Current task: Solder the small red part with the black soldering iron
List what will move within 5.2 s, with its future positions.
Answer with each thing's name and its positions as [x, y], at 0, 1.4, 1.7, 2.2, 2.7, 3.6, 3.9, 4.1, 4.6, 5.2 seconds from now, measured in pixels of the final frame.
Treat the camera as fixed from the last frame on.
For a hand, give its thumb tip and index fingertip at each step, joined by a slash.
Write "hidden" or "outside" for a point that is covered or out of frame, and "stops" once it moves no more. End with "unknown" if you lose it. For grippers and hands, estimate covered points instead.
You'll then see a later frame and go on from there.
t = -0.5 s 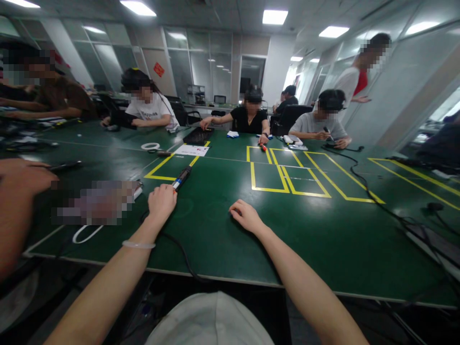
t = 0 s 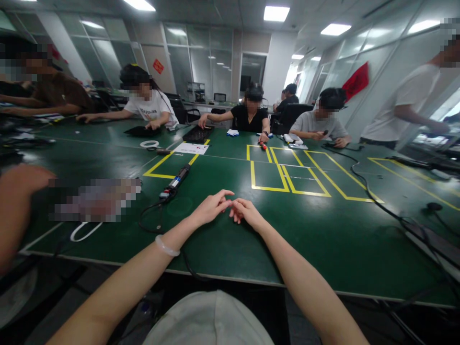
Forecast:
black soldering iron with blue label: [175, 182] [178, 179] [180, 180] [213, 187] [233, 194] [235, 193] [235, 193] [231, 191] [192, 181] [180, 179]
left hand: [232, 202]/[235, 196] [177, 192]/[170, 190] [181, 196]/[173, 191] [208, 206]/[206, 192] [225, 216]/[226, 200] [227, 212]/[225, 202] [228, 211]/[225, 202] [222, 208]/[219, 198] [190, 195]/[182, 190] [178, 197]/[172, 187]
right hand: [232, 202]/[230, 208] [231, 207]/[231, 204] [230, 208]/[230, 205] [230, 208]/[230, 203] [228, 212]/[228, 211] [227, 210]/[225, 212] [232, 206]/[230, 207] [234, 204]/[232, 205] [236, 202]/[234, 203] [242, 209]/[238, 212]

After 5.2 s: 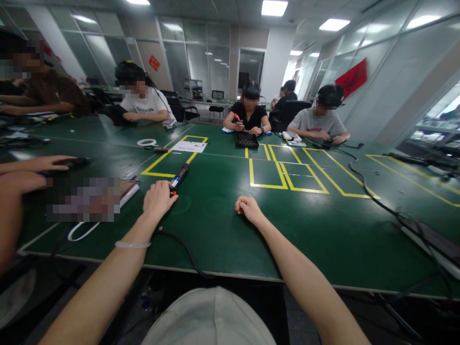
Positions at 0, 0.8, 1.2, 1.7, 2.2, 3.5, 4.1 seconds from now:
black soldering iron with blue label: [178, 177] [176, 181] [176, 181] [178, 178] [186, 180] [234, 192] [236, 190]
left hand: [177, 195]/[170, 186] [223, 206]/[226, 199] [227, 215]/[234, 196] [179, 195]/[168, 185] [185, 199]/[179, 188] [225, 215]/[226, 198] [229, 209]/[225, 203]
right hand: [241, 207]/[237, 210] [231, 202]/[232, 207] [227, 212]/[229, 211] [227, 211]/[228, 206] [226, 211]/[229, 207] [228, 213]/[228, 211] [228, 206]/[228, 209]

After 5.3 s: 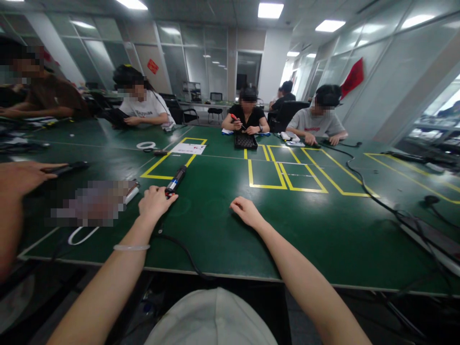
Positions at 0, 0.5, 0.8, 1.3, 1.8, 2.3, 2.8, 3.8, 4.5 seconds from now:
black soldering iron with blue label: [176, 179] [176, 180] [173, 184] [173, 184] [173, 184] [175, 181] [189, 184] [229, 193] [232, 191]
left hand: [176, 194]/[167, 190] [174, 193]/[169, 193] [201, 192]/[204, 191] [226, 213]/[233, 196] [203, 199]/[205, 184] [175, 198]/[167, 193] [189, 202]/[182, 193] [223, 214]/[223, 201] [226, 213]/[224, 197]
right hand: [232, 205]/[231, 209] [231, 206]/[231, 210] [230, 205]/[229, 209] [225, 209]/[228, 208] [228, 210]/[230, 207] [230, 204]/[232, 202] [229, 205]/[231, 203] [226, 214]/[223, 212] [225, 212]/[220, 211]

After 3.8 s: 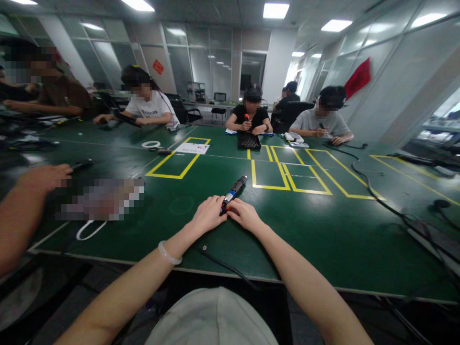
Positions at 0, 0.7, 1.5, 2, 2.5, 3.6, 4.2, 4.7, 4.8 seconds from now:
black soldering iron with blue label: [233, 193] [236, 191] [235, 192] [235, 191] [235, 192] [217, 185] [179, 178] stops
left hand: [226, 214]/[226, 201] [229, 213]/[227, 197] [231, 212]/[228, 198] [228, 214]/[228, 197] [229, 215]/[227, 195] [211, 204]/[215, 189] [178, 193]/[174, 183] [176, 192]/[171, 191] [176, 189]/[172, 188]
right hand: [229, 213]/[227, 211] [229, 211]/[224, 211] [232, 210]/[226, 210] [228, 212]/[226, 211] [229, 211]/[226, 212] [235, 204]/[233, 206] stops

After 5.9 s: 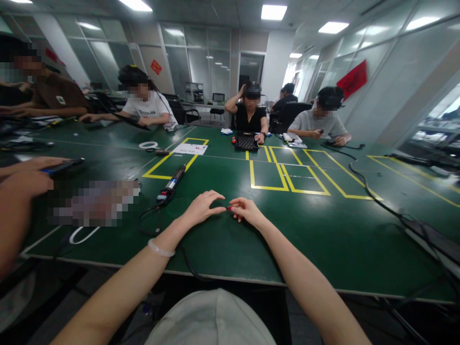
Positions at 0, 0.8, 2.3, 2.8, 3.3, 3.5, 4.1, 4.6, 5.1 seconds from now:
black soldering iron with blue label: [172, 183] [198, 184] [235, 192] [205, 185] [173, 178] [173, 178] [174, 178] [169, 183] [169, 183]
left hand: [223, 208]/[222, 199] [198, 203]/[192, 194] [227, 209]/[224, 204] [199, 201]/[193, 196] [173, 193]/[164, 189] [172, 196]/[165, 188] [172, 187]/[169, 186] [229, 210]/[232, 205] [230, 214]/[235, 206]

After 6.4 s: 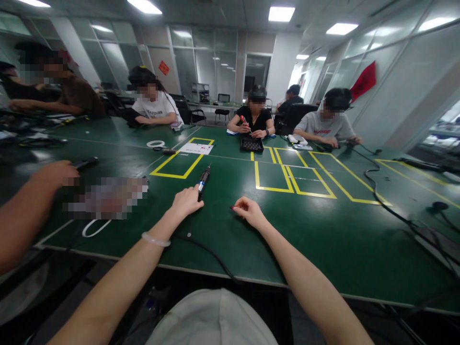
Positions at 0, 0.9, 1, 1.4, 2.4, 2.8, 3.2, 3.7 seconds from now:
black soldering iron with blue label: [203, 182] [238, 195] [238, 195] [239, 194] [240, 193] [225, 188] [191, 179] [188, 177]
left hand: [202, 201]/[199, 190] [229, 215]/[234, 196] [229, 215]/[234, 195] [229, 215]/[235, 197] [232, 211]/[234, 196] [218, 203]/[218, 189] [189, 192]/[185, 182] [185, 190]/[181, 189]

